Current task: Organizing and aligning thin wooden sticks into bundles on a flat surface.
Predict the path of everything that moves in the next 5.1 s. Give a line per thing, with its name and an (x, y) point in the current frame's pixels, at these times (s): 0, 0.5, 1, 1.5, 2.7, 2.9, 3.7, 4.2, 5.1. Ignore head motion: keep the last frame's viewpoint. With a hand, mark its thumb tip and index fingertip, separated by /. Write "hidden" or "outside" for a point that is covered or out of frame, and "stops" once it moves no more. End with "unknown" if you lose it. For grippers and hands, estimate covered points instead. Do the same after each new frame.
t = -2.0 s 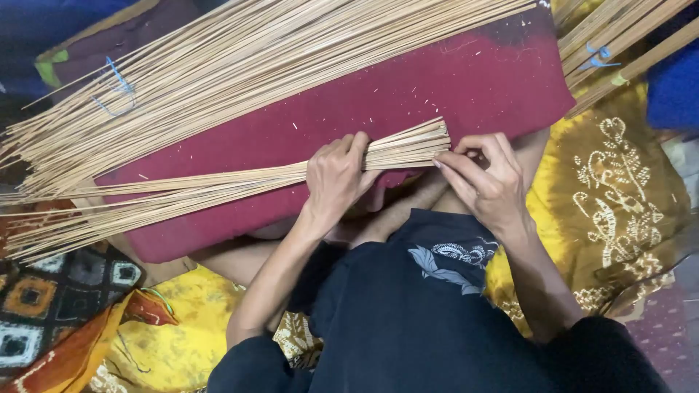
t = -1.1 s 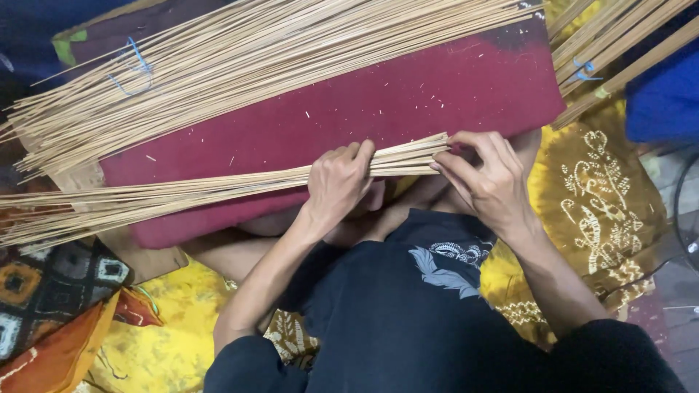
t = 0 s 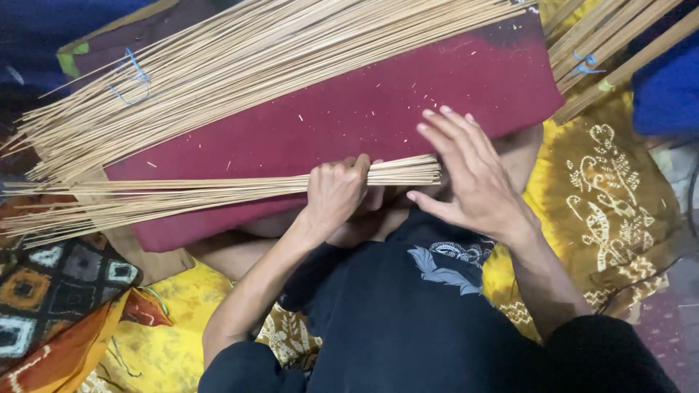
small bundle of thin wooden sticks: (208, 192) (229, 192) (215, 207) (219, 192) (224, 186) (226, 184) (225, 183) (229, 180) (237, 179)
left hand: (352, 172)/(357, 173) (316, 173)/(311, 168) (310, 175)/(305, 173) (322, 170)/(304, 159) (303, 169)/(285, 151) (310, 167)/(292, 145) (364, 153)/(356, 118) (365, 155)/(359, 121) (369, 155)/(362, 121)
right hand: (411, 194)/(420, 126) (429, 156)/(444, 153) (403, 148)/(418, 134) (397, 126)/(404, 128) (380, 140)/(371, 105) (377, 138)/(371, 108) (391, 137)/(384, 111) (449, 120)/(446, 75) (501, 125)/(481, 81)

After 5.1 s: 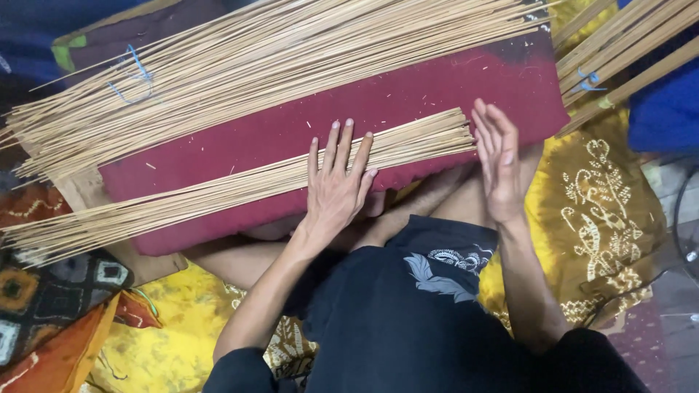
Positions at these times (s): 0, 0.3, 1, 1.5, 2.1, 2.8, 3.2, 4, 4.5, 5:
small bundle of thin wooden sticks: (242, 187) (238, 188) (236, 190) (240, 188) (231, 192) (232, 202) (236, 201) (304, 188) (301, 179) (293, 174)
left hand: (377, 168)/(371, 135) (378, 171)/(371, 134) (382, 170)/(375, 134) (378, 170)/(372, 135) (336, 183)/(317, 141) (304, 189)/(301, 181) (293, 187)/(297, 180) (318, 189)/(309, 181) (312, 183)/(291, 176) (318, 185)/(304, 142)
right hand: (512, 149)/(492, 104) (507, 172)/(490, 108) (459, 134)/(456, 129) (468, 135)/(465, 131) (370, 176)/(369, 131) (380, 176)/(382, 154) (371, 174)/(372, 159) (354, 186)/(381, 165) (369, 160)/(394, 146) (355, 167)/(357, 132)

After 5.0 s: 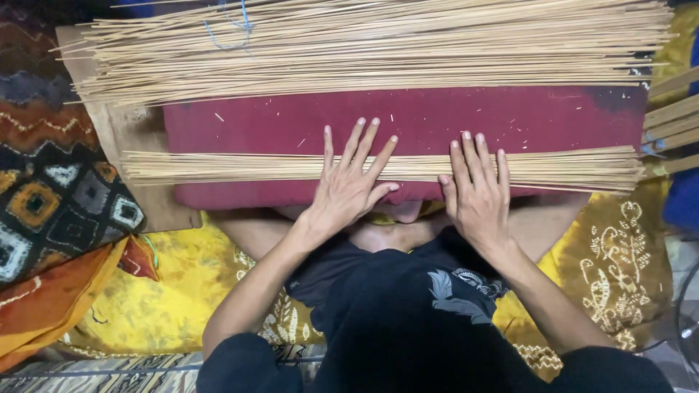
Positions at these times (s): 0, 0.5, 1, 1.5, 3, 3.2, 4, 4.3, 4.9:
small bundle of thin wooden sticks: (382, 168) (382, 169) (382, 163) (389, 135) stops
single thin wooden stick: hidden hidden hidden hidden (523, 121) (527, 126) (565, 125) (560, 124) (437, 126)
left hand: (395, 184)/(396, 138) (405, 189)/(400, 143) (405, 180)/(396, 135) (427, 63)/(420, 29) (428, 130)/(417, 129) (407, 135)/(398, 132) (431, 145)/(430, 141) (424, 142)/(423, 137) (401, 131)/(405, 126)
right hand: (441, 176)/(452, 143) (420, 190)/(446, 141) (425, 182)/(450, 134) (457, 58)/(457, 39) (443, 131)/(462, 137) (463, 125)/(483, 137) (443, 139)/(452, 145) (451, 140)/(459, 146) (490, 129)/(491, 129)

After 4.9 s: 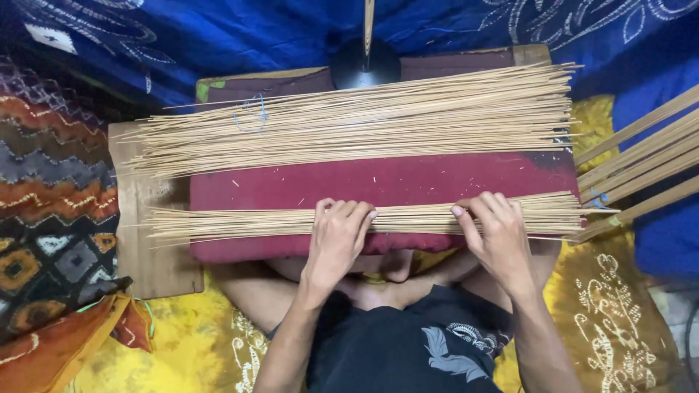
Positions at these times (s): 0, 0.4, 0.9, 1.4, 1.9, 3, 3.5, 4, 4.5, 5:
single thin wooden stick: (404, 211) (322, 210) (252, 228) (296, 213) (346, 223) (367, 206) stops
single thin wooden stick: hidden hidden hidden hidden hidden hidden hidden (444, 146) (440, 180) (475, 192)
left hand: (376, 215)/(379, 211) (381, 211)/(382, 209) (401, 221)/(401, 219) (376, 215)/(373, 214) (396, 224)/(393, 223) (371, 200)/(363, 190) (383, 157)/(377, 142) (383, 152)/(381, 152) (403, 183)/(407, 175) (369, 194)/(371, 189)
right hand: (449, 211)/(450, 211) (444, 211)/(443, 210) (435, 224)/(433, 217) (453, 216)/(449, 213) (415, 225)/(418, 223) (417, 195)/(418, 183) (412, 155)/(413, 152) (421, 153)/(423, 149) (419, 185)/(416, 178) (439, 197)/(436, 190)

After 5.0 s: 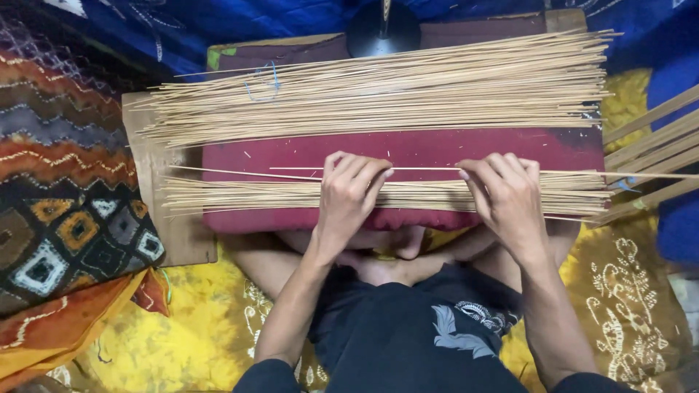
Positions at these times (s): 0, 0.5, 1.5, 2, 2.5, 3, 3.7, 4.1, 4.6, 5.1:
single thin wooden stick: (502, 170) (521, 193) (516, 189) (352, 211) (296, 198) (247, 194) (217, 210) (211, 211) (273, 209) (346, 201)
left hand: (388, 170)/(391, 164) (405, 193)/(410, 188) (384, 194)/(383, 188) (404, 209)/(410, 203) (382, 204)/(387, 198) (409, 212)/(407, 210) (409, 218)/(404, 214) (378, 206)/(371, 206) (389, 202)/(385, 199) (410, 209)/(408, 205)
right hand: (463, 175)/(459, 168) (437, 200)/(436, 191) (467, 193)/(463, 187) (436, 207)/(431, 201) (459, 211)/(452, 204) (438, 213)/(434, 213) (434, 211)/(445, 223) (470, 205)/(475, 212) (451, 203)/(456, 198) (430, 211)/(431, 206)

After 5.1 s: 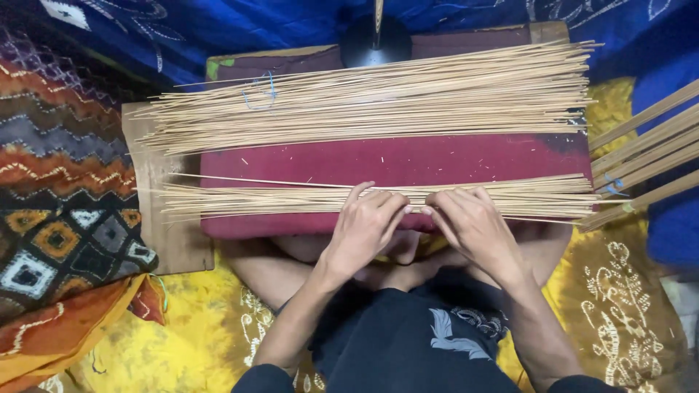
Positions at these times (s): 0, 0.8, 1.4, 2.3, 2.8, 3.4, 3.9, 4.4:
single thin wooden stick: (344, 203) (481, 206) (525, 206) (513, 209) (435, 207) (300, 218) (265, 195) (251, 210)
left hand: (407, 210)/(405, 206) (400, 203)/(398, 199) (380, 211)/(379, 207) (388, 209)/(389, 207) (371, 208)/(368, 207) (397, 212)/(397, 209) (385, 204)/(381, 202) (404, 211)/(404, 207)
right hand: (427, 212)/(428, 207) (432, 203)/(441, 205) (437, 212)/(440, 206) (431, 211)/(424, 205) (454, 210)/(453, 206) (442, 214)/(440, 210) (463, 210)/(458, 205) (437, 211)/(434, 206)

